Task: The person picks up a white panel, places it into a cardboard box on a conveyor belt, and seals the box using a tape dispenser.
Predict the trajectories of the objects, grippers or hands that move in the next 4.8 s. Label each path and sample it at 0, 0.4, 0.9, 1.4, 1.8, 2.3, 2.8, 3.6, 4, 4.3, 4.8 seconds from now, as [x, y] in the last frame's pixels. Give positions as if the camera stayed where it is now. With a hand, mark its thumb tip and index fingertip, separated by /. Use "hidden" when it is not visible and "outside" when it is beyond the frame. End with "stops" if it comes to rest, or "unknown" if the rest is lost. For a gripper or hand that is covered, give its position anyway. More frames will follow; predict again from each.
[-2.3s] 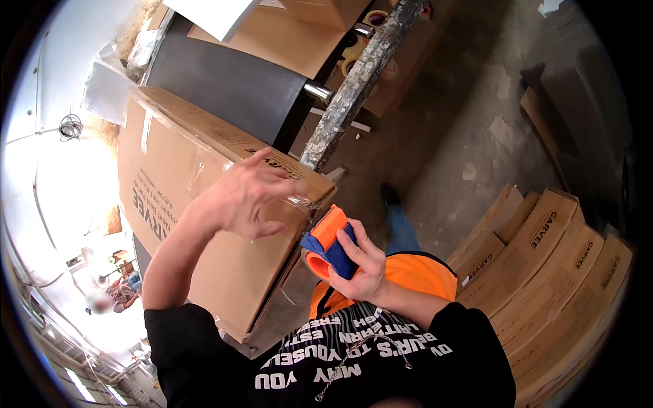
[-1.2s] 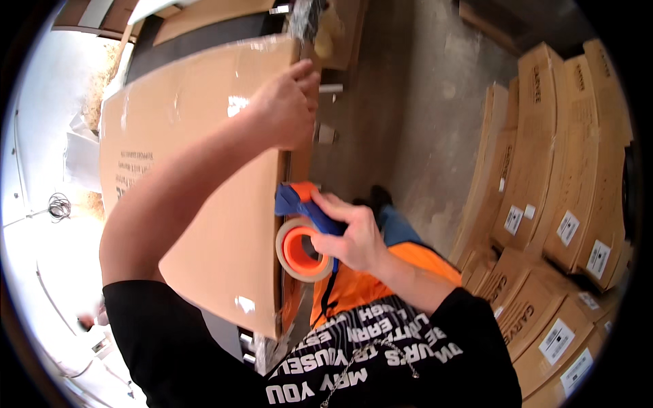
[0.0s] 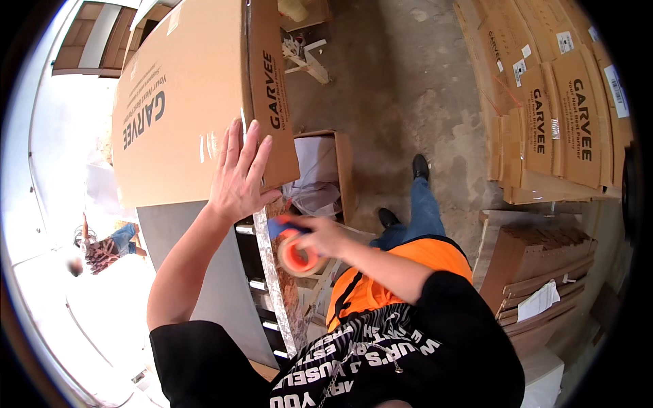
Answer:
blue and orange tape dispenser: [296, 245] [320, 224] [310, 245] outside outside outside [356, 53] outside outside outside hidden
taped GARVEE cardboard box: [199, 107] [210, 104] [202, 80] [195, 129] outside [186, 13] [189, 27] [165, 53] [137, 47] stops
left hand: [275, 192]/[272, 138] [296, 203]/[273, 134] [289, 203]/[300, 176] [171, 145]/[150, 163] outside outside outside [278, 14]/[250, 29] [173, 25]/[180, 26] outside/[212, 8] [199, 12]/[209, 20]
right hand: [300, 250]/[283, 225] [319, 231]/[302, 206] [321, 260]/[300, 248] [411, 21]/[391, 15] outside outside/[242, 7] [360, 22]/[356, 36] outside outside outside outside

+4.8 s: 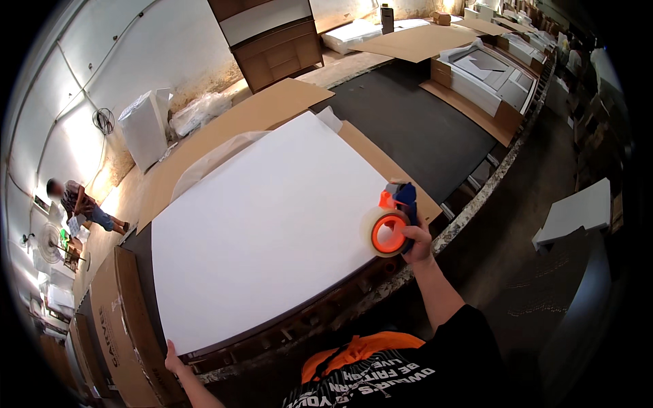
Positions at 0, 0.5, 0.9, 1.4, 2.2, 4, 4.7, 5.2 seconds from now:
blue and orange tape dispenser: [394, 221] [351, 200] [427, 168] [442, 170] stops
white foam panel: [265, 230] [270, 233] [286, 223] [420, 127] stops
white foam panel: [576, 212] [576, 212] [576, 212] [576, 212] [576, 212] [558, 108] [512, 54] [525, 82]
white foam panel: [576, 212] [576, 212] [576, 212] [576, 212] [576, 212] [559, 107] [531, 57] [532, 79]
left hand: [167, 339]/[173, 343] [204, 351]/[188, 355] [199, 316]/[179, 322] [497, 220]/[499, 202] [564, 172]/[566, 167] [580, 121]/[573, 114] [533, 75]/[524, 75] [553, 102]/[544, 99]
right hand: [406, 230]/[398, 201] [374, 198]/[361, 178] [425, 170]/[428, 161] [499, 220]/[501, 215] [590, 221]/[598, 226] [588, 165]/[589, 169] [594, 228]/[599, 234] [571, 118]/[566, 117]

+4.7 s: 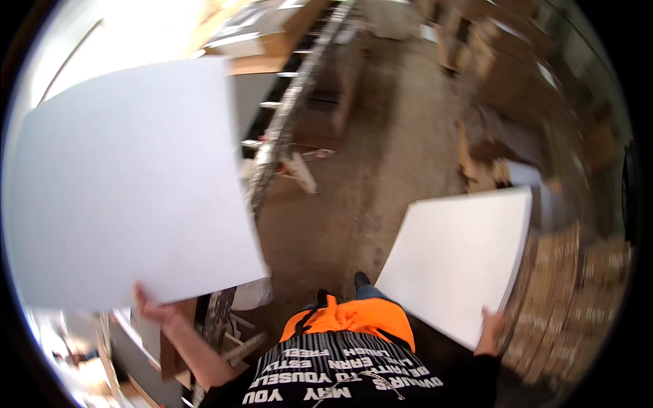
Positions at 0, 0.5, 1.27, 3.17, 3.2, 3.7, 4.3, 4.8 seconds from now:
white foam panel: [133, 186] [186, 201] [149, 280] [133, 298] stops
white foam panel: [133, 184] [184, 199] [141, 275] [258, 14] [264, 14] [231, 29] stops
left hand: [134, 284]/[138, 271] [201, 285]/[192, 275] [169, 271]/[179, 281] [249, 129]/[245, 138] [248, 129]/[244, 138] [239, 214]/[233, 221] [255, 386]/[252, 388] outside
right hand: [484, 310]/[499, 308] [312, 225]/[318, 194] [169, 204]/[173, 191] [288, 18]/[291, 17] [295, 16]/[297, 16] [224, 128]/[215, 111] [220, 365]/[216, 370] outside

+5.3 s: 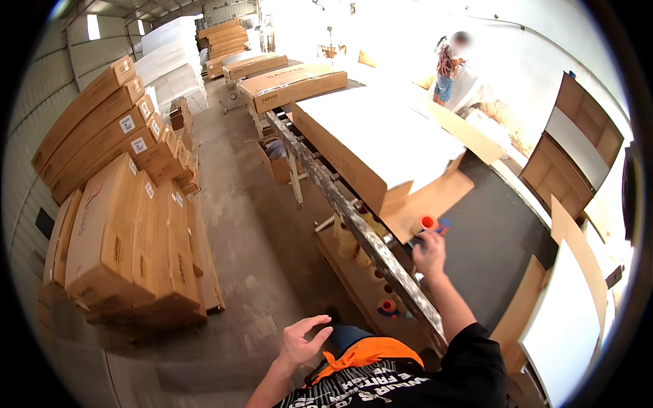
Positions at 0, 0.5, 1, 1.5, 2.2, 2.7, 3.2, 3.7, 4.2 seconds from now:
blue and orange tape dispenser: [428, 228] [441, 244] [426, 227] stops
GARVEE cardboard box with large lid flap: [377, 153] [377, 153] [377, 153] [377, 153] [377, 153] [377, 153] [380, 178] [381, 156] [367, 145]
white foam panel: [380, 133] [380, 133] [381, 133] [385, 126] [356, 121] [374, 127] stops
left hand: [329, 330]/[326, 318] [319, 208]/[321, 200] [315, 142]/[330, 129] [312, 147]/[335, 133] [315, 119]/[316, 108] [337, 154]/[344, 145] [332, 148]/[338, 140] [330, 148]/[337, 140] [325, 141]/[333, 134]
right hand: [417, 249]/[421, 238] [419, 246]/[424, 234] [354, 170]/[379, 169] [350, 177]/[382, 171] [333, 172]/[352, 154] [380, 144]/[393, 136] [509, 192]/[507, 195] [482, 173]/[486, 174] [343, 181]/[374, 173]

